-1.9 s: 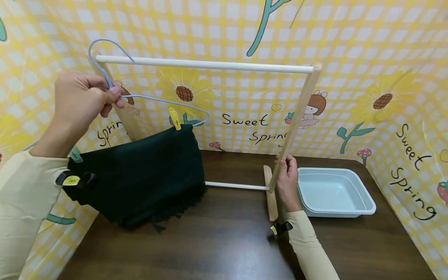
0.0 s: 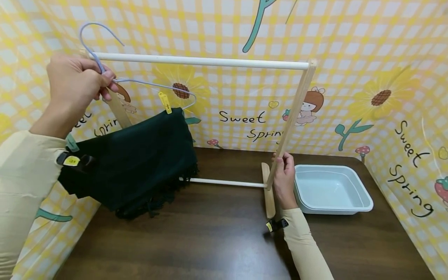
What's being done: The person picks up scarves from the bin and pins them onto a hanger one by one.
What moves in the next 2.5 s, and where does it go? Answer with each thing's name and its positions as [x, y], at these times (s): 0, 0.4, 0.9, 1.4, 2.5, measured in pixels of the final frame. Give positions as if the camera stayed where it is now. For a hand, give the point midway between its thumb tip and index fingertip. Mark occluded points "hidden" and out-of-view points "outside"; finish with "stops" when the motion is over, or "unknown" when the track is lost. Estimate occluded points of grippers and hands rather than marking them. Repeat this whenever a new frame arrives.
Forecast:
blue hanger with dark green scarf clipped on: [132, 159] [131, 161] [131, 164] [132, 166] [132, 170]
left hand: [113, 78] [112, 81] [113, 85] [114, 89] [116, 96]

